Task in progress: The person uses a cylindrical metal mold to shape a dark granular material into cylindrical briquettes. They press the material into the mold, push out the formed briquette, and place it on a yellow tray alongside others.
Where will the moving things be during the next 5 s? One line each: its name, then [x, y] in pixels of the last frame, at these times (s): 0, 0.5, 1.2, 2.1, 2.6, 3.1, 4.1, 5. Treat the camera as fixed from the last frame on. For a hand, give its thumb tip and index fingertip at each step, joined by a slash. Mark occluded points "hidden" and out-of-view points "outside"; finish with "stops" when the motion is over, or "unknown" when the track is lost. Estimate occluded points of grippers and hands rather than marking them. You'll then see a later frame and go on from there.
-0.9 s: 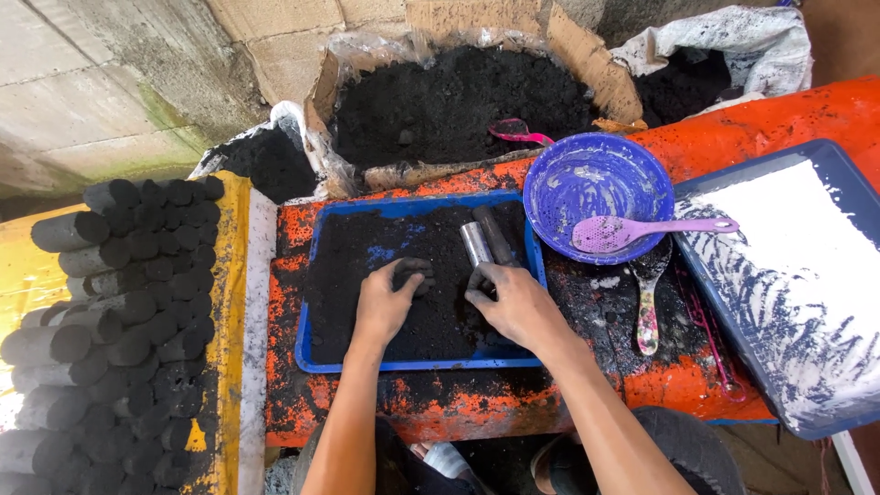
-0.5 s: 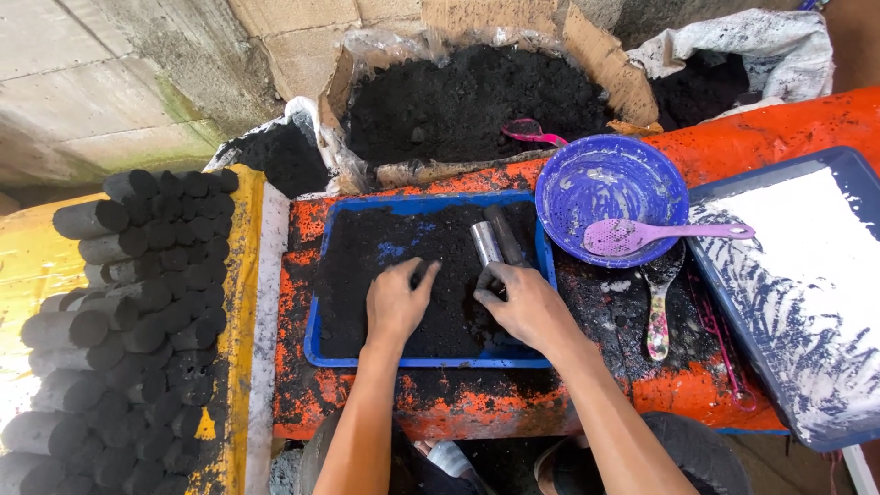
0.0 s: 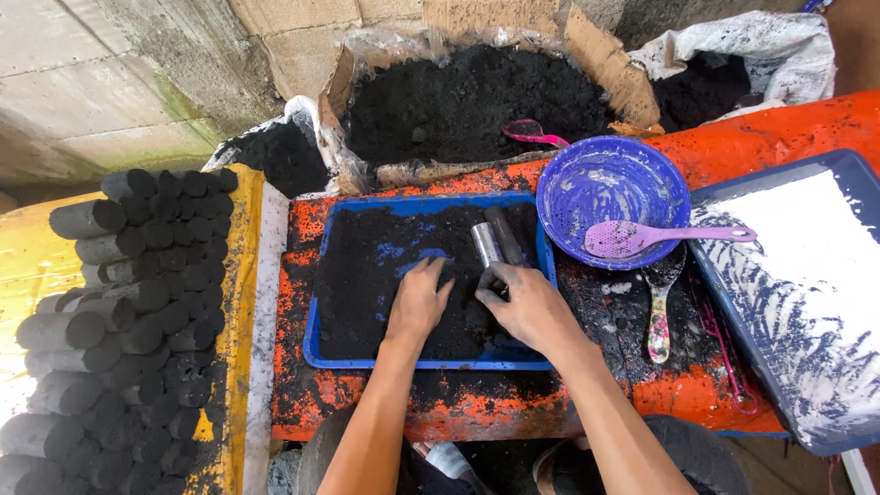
left hand: [452, 283]/[449, 263] [464, 287]/[456, 251] [467, 295]/[468, 272] [479, 309]/[471, 252] [441, 249]/[414, 242] [427, 268]/[413, 271] [444, 284]/[421, 277] [505, 331]/[476, 265]
right hand: [479, 294]/[483, 277] [479, 293]/[486, 276] [477, 297]/[484, 273] [480, 295]/[487, 272] [478, 297]/[484, 272] [478, 299]/[484, 273] [505, 286]/[514, 262] [481, 261]/[494, 268]

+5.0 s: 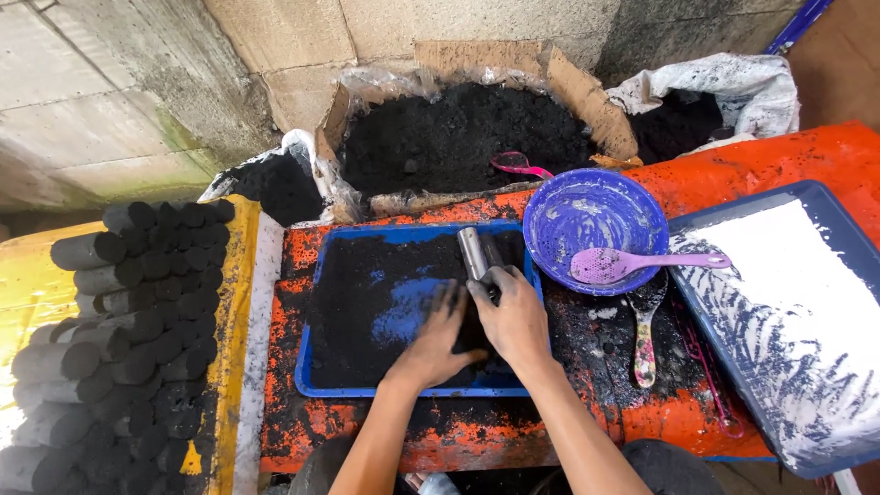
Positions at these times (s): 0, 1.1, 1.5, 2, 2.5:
cylindrical metal mold: [474, 258] [474, 258] [474, 258] [405, 292] [373, 293]
left hand: [495, 355]/[466, 291] [450, 366]/[433, 326] [442, 321]/[443, 294] [427, 288]/[404, 267] [409, 288]/[399, 291]
right hand: [470, 287]/[482, 293] [478, 370]/[459, 324] [464, 309]/[488, 273] [443, 294]/[455, 265] [402, 378]/[401, 355]

